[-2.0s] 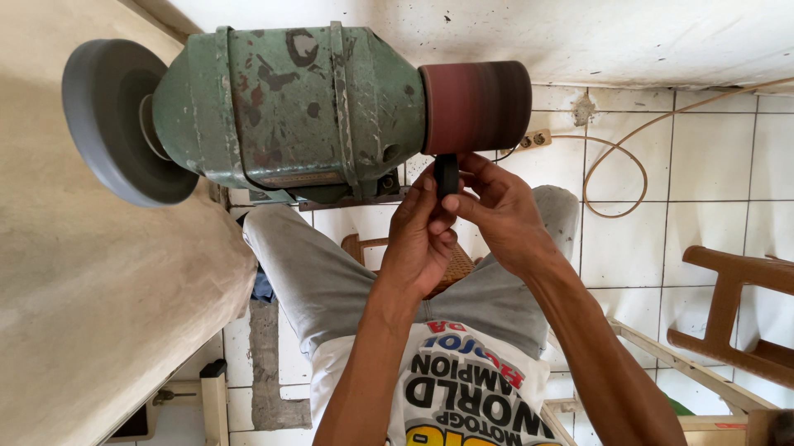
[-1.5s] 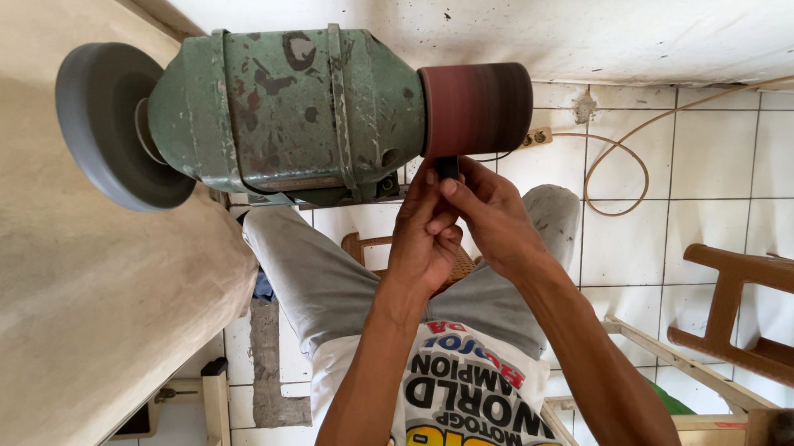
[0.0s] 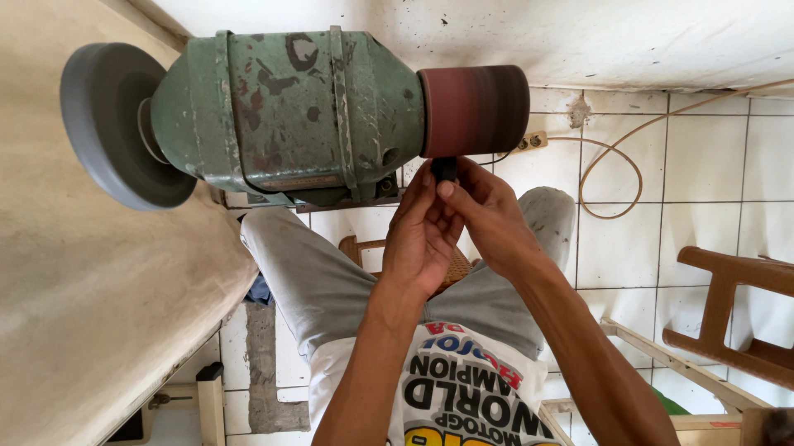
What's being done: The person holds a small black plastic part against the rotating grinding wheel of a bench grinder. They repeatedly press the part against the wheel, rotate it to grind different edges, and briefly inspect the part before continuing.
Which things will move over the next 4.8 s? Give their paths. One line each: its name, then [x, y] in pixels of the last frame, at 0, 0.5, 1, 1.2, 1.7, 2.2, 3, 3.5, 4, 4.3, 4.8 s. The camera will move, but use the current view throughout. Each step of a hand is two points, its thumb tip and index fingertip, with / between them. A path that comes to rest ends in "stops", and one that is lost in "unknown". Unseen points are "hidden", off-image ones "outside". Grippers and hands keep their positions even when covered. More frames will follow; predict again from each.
small black plastic part: [444, 170] [443, 174] [443, 187] [448, 178] [442, 163] [441, 174] [441, 168] [441, 172] [442, 177] [441, 166] [440, 175]
right hand: [438, 188]/[433, 167] [428, 200]/[429, 168] [440, 227]/[446, 171] [445, 207]/[444, 168] [438, 174]/[432, 164] [433, 204]/[437, 168] [438, 185]/[438, 160] [431, 197]/[432, 164] [436, 213]/[441, 165] [436, 183]/[434, 159] [433, 208]/[438, 167]

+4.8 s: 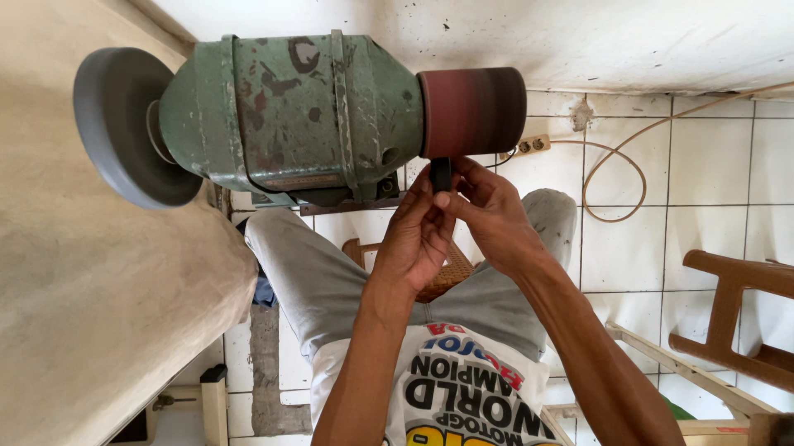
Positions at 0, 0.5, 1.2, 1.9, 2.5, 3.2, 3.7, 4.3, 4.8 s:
left hand: [428, 191]/[433, 174] [443, 196]/[435, 171] [444, 169]/[437, 158] [442, 185]/[432, 160] [447, 199]/[434, 163] [443, 179]/[433, 154] [442, 199]/[429, 159] [446, 171]/[439, 156] [443, 185]/[432, 157]
right hand: [434, 207]/[439, 167] [434, 214]/[447, 163] [438, 171]/[438, 154] [438, 197]/[439, 161] [438, 210]/[458, 152] [440, 194]/[442, 159] [442, 209]/[450, 165] [447, 184]/[449, 163] [443, 201]/[450, 171]

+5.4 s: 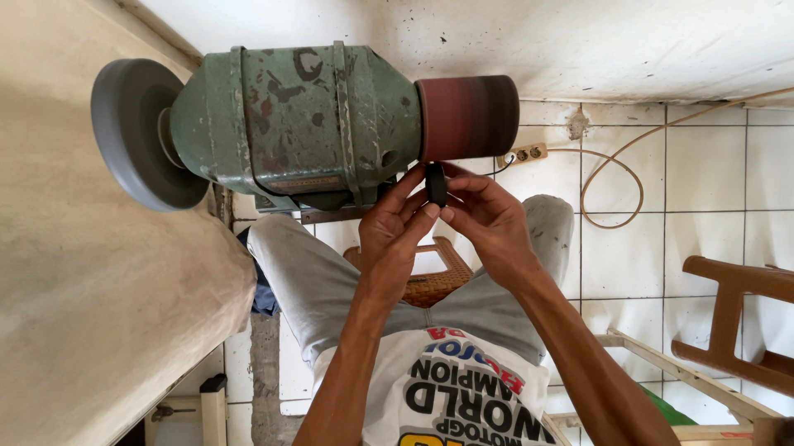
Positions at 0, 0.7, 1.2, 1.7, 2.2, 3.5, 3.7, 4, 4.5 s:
small black plastic part: [435, 185] [433, 168] [437, 179] [438, 181] [437, 172] [438, 181] [442, 184] [439, 171] [435, 169]
left hand: [440, 211]/[425, 172] [438, 178]/[428, 156] [441, 202]/[429, 165] [439, 205]/[428, 179] [439, 191]/[432, 173] [444, 209]/[438, 189] [440, 207]/[437, 197] [439, 194]/[437, 186] [433, 192]/[434, 180]
right hand: [444, 220]/[449, 195] [441, 192]/[447, 175] [444, 209]/[451, 192] [445, 213]/[448, 198] [449, 185]/[447, 175] [452, 208]/[452, 187] [447, 216]/[451, 188] [451, 188]/[458, 172] [441, 182]/[456, 163]

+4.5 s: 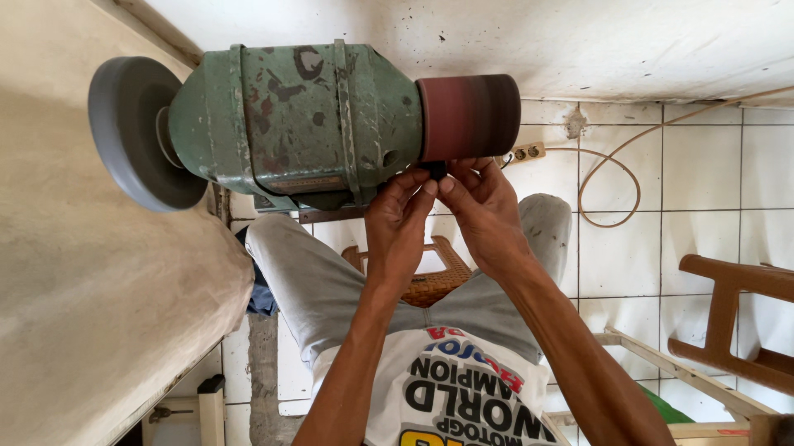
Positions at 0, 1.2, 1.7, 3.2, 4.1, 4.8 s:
small black plastic part: [435, 170] [437, 179] [440, 164] [438, 183] [438, 177] [442, 188]
left hand: [433, 192]/[434, 181] [436, 204]/[435, 203] [441, 172]/[442, 171] [437, 207]/[430, 197] [434, 204]/[428, 191] [440, 213]/[432, 192]
right hand: [442, 183]/[457, 163] [446, 203]/[451, 171] [443, 172]/[453, 156] [448, 199]/[441, 182] [447, 196]/[439, 169] [451, 220]/[451, 173]

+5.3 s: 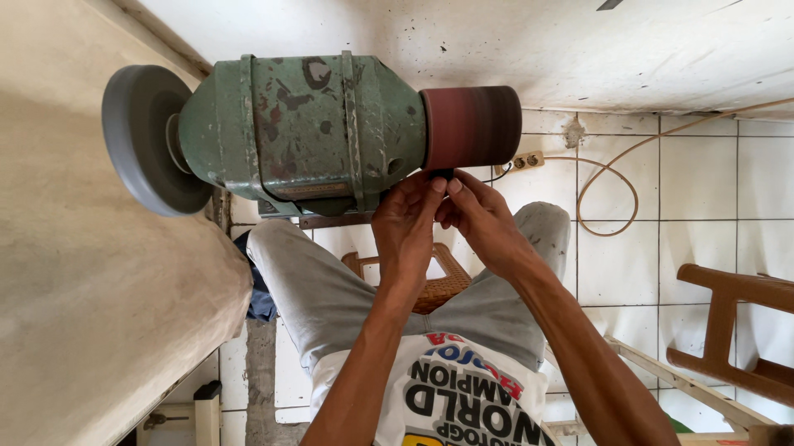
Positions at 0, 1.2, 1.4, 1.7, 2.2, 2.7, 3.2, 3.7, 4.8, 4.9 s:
small black plastic part: [443, 175] [444, 188] [445, 190] [441, 178] [442, 179] [441, 187] [442, 184] [443, 173] [439, 193] [439, 187]
left hand: [446, 185]/[440, 178] [441, 213]/[433, 189] [443, 213]/[434, 191] [444, 196]/[437, 177] [442, 199]/[431, 177] [442, 214]/[433, 183] [445, 206]/[437, 185] [446, 183]/[437, 172] [442, 216]/[432, 190] [439, 212]/[430, 188]
right hand: [454, 190]/[443, 180] [453, 215]/[449, 176] [453, 225]/[450, 179] [452, 193]/[445, 177] [450, 193]/[439, 168] [449, 214]/[448, 176] [454, 205]/[452, 181] [451, 183]/[441, 172] [452, 215]/[446, 185] [448, 206]/[439, 182]

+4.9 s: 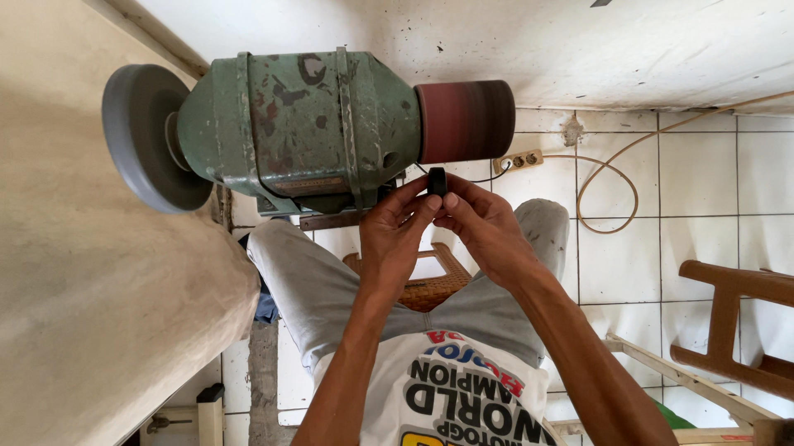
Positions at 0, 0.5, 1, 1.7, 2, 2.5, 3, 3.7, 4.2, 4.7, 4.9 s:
left hand: [437, 207]/[428, 184] [444, 179]/[434, 165] [442, 203]/[431, 177] [441, 192]/[431, 173] [444, 180]/[433, 165] [442, 205]/[430, 176] [442, 204]/[430, 182] [441, 201]/[430, 173] [438, 215]/[428, 187] [443, 189]/[434, 171] [441, 189]/[429, 169]
right hand: [445, 200]/[437, 178] [446, 177]/[433, 161] [448, 200]/[440, 167] [447, 188]/[439, 171] [447, 175]/[435, 159] [447, 201]/[443, 167] [447, 199]/[442, 173] [445, 199]/[452, 158] [440, 221]/[456, 169] [445, 178]/[436, 166] [443, 177]/[436, 165]

